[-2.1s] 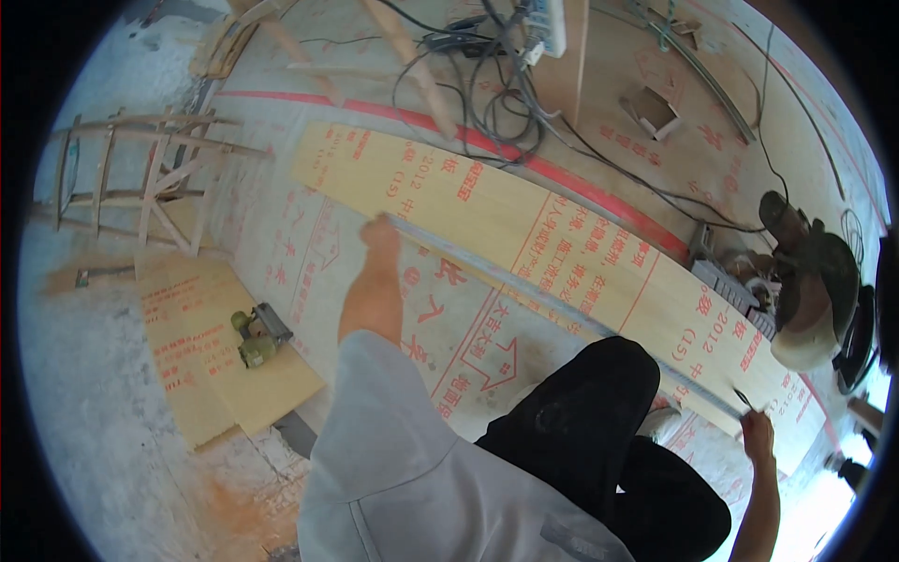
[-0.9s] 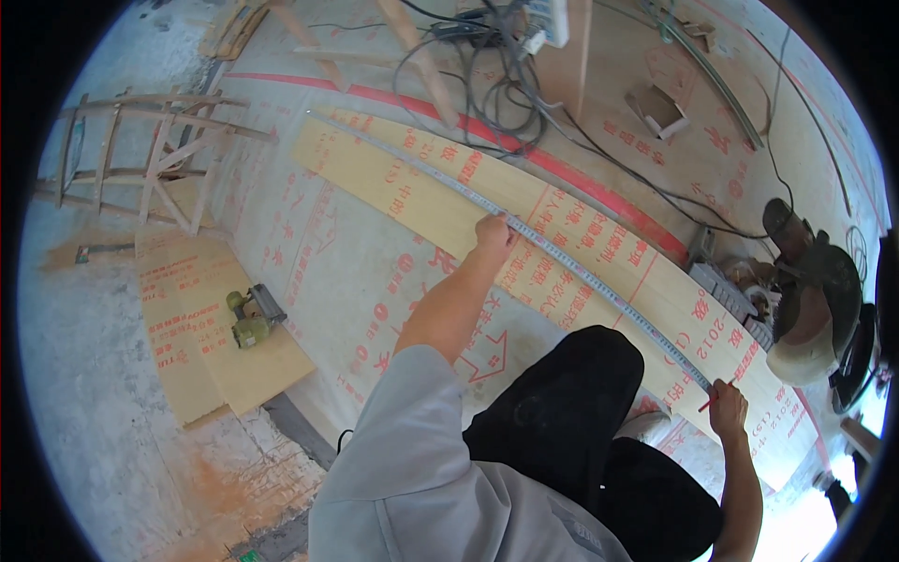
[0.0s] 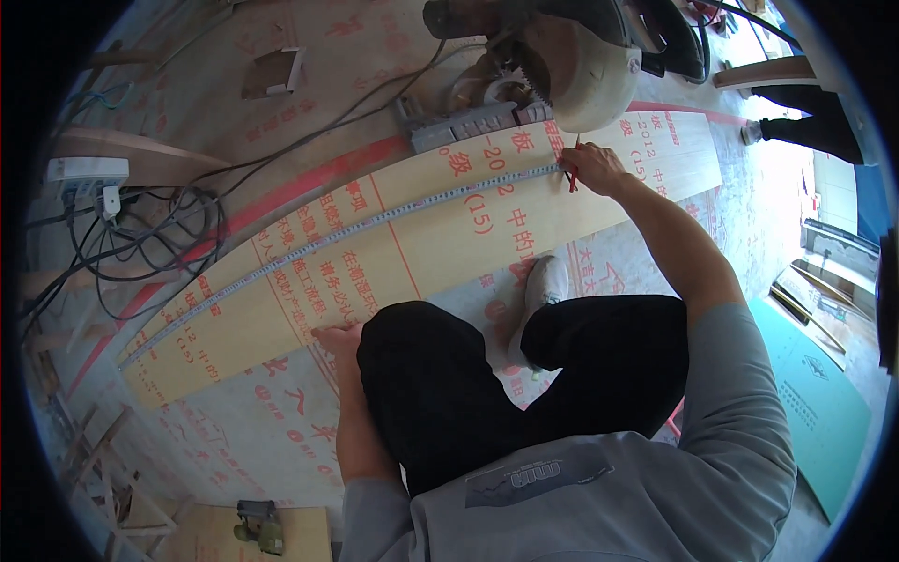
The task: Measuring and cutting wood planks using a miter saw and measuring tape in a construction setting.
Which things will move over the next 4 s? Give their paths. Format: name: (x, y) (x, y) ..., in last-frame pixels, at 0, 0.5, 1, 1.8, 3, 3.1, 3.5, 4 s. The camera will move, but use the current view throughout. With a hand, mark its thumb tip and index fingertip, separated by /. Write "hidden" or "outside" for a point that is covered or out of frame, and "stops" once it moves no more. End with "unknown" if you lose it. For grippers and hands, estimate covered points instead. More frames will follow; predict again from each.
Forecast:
long plywood plank with red print: (407, 246) (411, 238) (323, 282) (371, 255) (458, 219) stops
orange tape measure: (570, 166) (553, 168) (565, 165) (510, 177) (550, 152) (552, 152) (558, 149) (526, 159)
red pencil: (573, 178) (554, 180) (570, 182) (510, 196) (546, 157) (549, 157) (543, 149) (534, 138)
left hand: (326, 315)/(328, 307) (273, 344)/(276, 331) (335, 319)/(353, 293) (299, 341)/(308, 318) (548, 202)/(539, 165) (549, 202)/(539, 165) (551, 196)/(545, 164) (560, 204)/(546, 162)
right hand: (566, 165)/(570, 162) (549, 169)/(554, 164) (587, 167)/(588, 167) (521, 178)/(523, 178) (550, 145)/(545, 143) (550, 143)/(545, 138) (557, 145)/(560, 128) (530, 139)/(527, 137)

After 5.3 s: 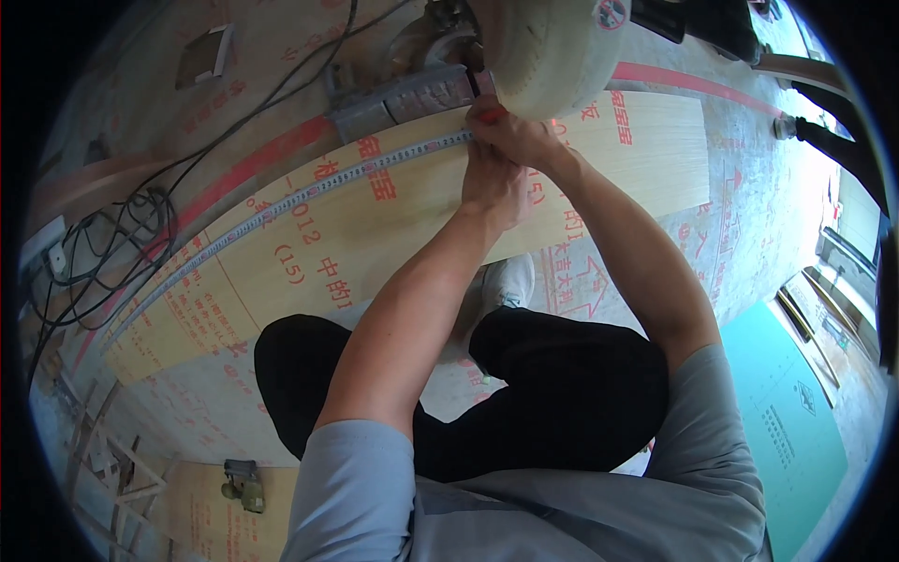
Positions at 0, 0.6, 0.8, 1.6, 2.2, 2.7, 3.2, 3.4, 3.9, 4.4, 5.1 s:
long plywood plank with red print: (393, 211) (393, 211) (393, 211) (393, 211) (393, 211) (393, 211) (393, 211) (393, 211) (393, 211) (303, 252) (360, 191)
orange tape measure: (475, 135) (474, 135) (475, 135) (518, 124) (523, 125) (491, 163) (541, 225) (552, 235) hidden hidden (590, 295)
red pencil: (487, 115) (489, 118) (488, 117) (535, 137) (537, 136) hidden hidden hidden hidden hidden hidden
left hand: (529, 189)/(520, 132) (526, 190)/(521, 136) (526, 192)/(520, 139) (516, 185)/(515, 133) (516, 176)/(519, 135) (350, 211)/(356, 179) (351, 235)/(355, 223) (506, 233)/(517, 216) (463, 255)/(458, 246) (402, 251)/(398, 242) (350, 233)/(361, 233)
right hand: (473, 124)/(476, 114) (473, 120)/(476, 113) (472, 118)/(476, 111) (529, 130)/(513, 105) (532, 133)/(515, 110) (509, 171)/(502, 161) (540, 219)/(540, 222) (534, 251)/(543, 242) (569, 261)/(566, 258) (557, 251)/(566, 234) (608, 202)/(613, 184)

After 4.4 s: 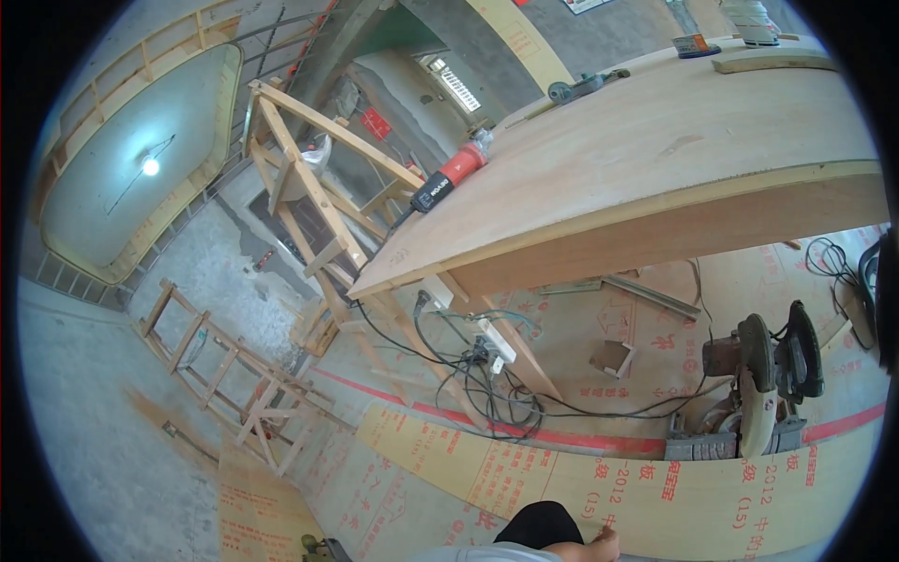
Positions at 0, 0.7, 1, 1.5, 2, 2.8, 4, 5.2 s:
long plywood plank with red print: (597, 499) (646, 487) (676, 498) (673, 493) (649, 485) (660, 490) stops
miter saw: (756, 379) (756, 379) (756, 379) (756, 379) (756, 379) (746, 417) (742, 429) (741, 431)
left hand: (643, 537)/(641, 535) (621, 512)/(622, 521) (614, 512)/(609, 526) (618, 509)/(619, 521) (638, 516)/(645, 525) (660, 519)/(669, 531) stops
right hand: outside (786, 541)/(796, 527) (784, 531)/(782, 535) (793, 512)/(786, 520) (829, 382)/(820, 372) (796, 409)/(808, 394) (800, 423)/(809, 415) (815, 413)/(805, 415)

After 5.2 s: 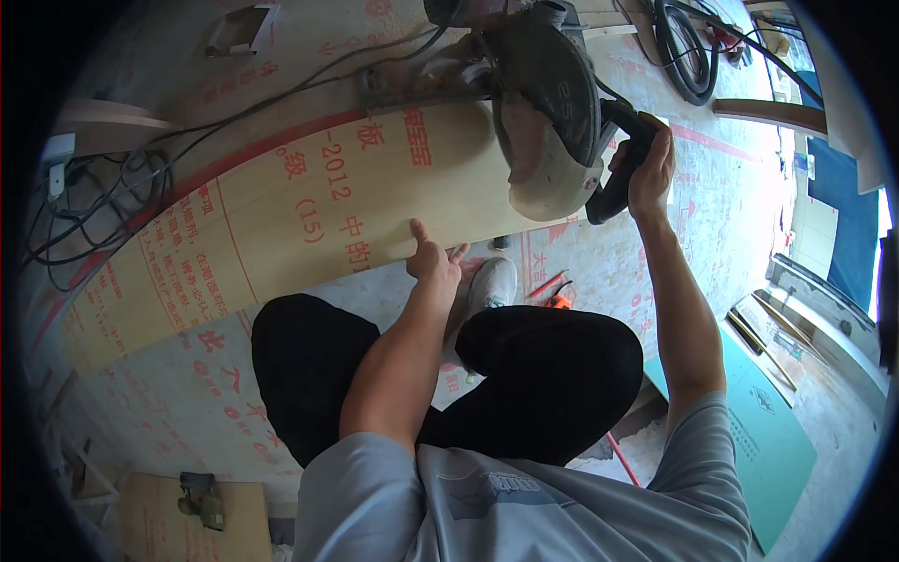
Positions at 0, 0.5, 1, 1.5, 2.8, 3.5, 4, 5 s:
miter saw: (541, 110) (545, 105) (542, 109) (539, 111) (542, 109) (533, 111) (556, 90) (534, 106)
right hand: (669, 129)/(636, 116) (671, 118)/(640, 106) (669, 124)/(637, 113) (665, 128)/(635, 116) (663, 130)/(634, 117) (646, 151)/(622, 134) (676, 81)/(645, 82) (635, 162)/(617, 141)

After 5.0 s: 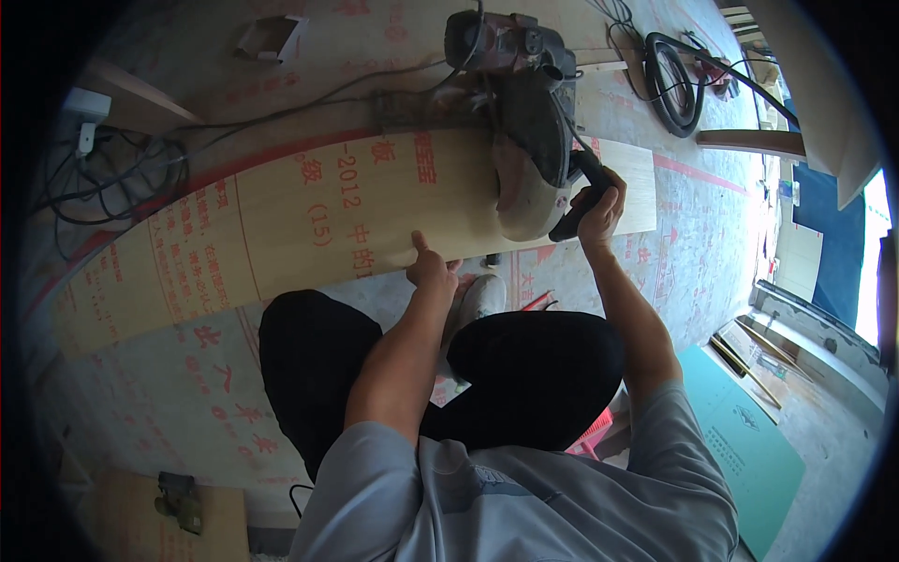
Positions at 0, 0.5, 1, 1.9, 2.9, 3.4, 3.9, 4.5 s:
long plywood plank with red print: (400, 204) (408, 204) (414, 192) (439, 254) (414, 210) (412, 197) stops
miter saw: (531, 133) (593, 94) (575, 102) (575, 102) (575, 102) (575, 102) (552, 118) (540, 140)
left hand: (415, 231)/(424, 243) (455, 274)/(435, 261) (394, 255)/(428, 231) (366, 191)/(317, 205) (356, 141)/(332, 152) (407, 151)/(387, 143) (397, 149)/(367, 144) (399, 149)/(372, 141)
right hand: (618, 184)/(602, 167) (634, 17)/(643, 30) (636, 253)/(621, 250) (583, 257)/(568, 262) (568, 209)/(561, 226) (673, 161)/(669, 160) (646, 100)/(638, 98) (655, 156)/(622, 140)

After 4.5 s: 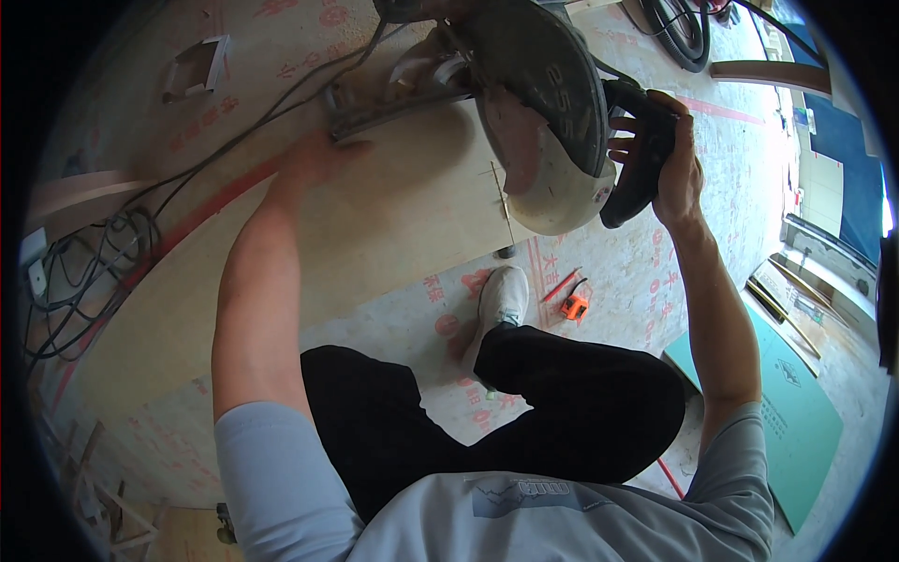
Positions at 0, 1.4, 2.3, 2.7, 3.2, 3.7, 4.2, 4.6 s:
long plywood plank with red print: (400, 204) (394, 211) (398, 210) (398, 211) (393, 212) (391, 210) (369, 222) (349, 228)
miter saw: (537, 110) (531, 116) (535, 110) (534, 112) (530, 114) (530, 119) (561, 94) (506, 40)
right hand: (692, 116)/(644, 94) (679, 128)/(641, 107) (686, 110)/(644, 95) (682, 115)/(643, 99) (678, 124)/(640, 107) (669, 138)/(636, 117) (697, 23)/(659, 41) outside

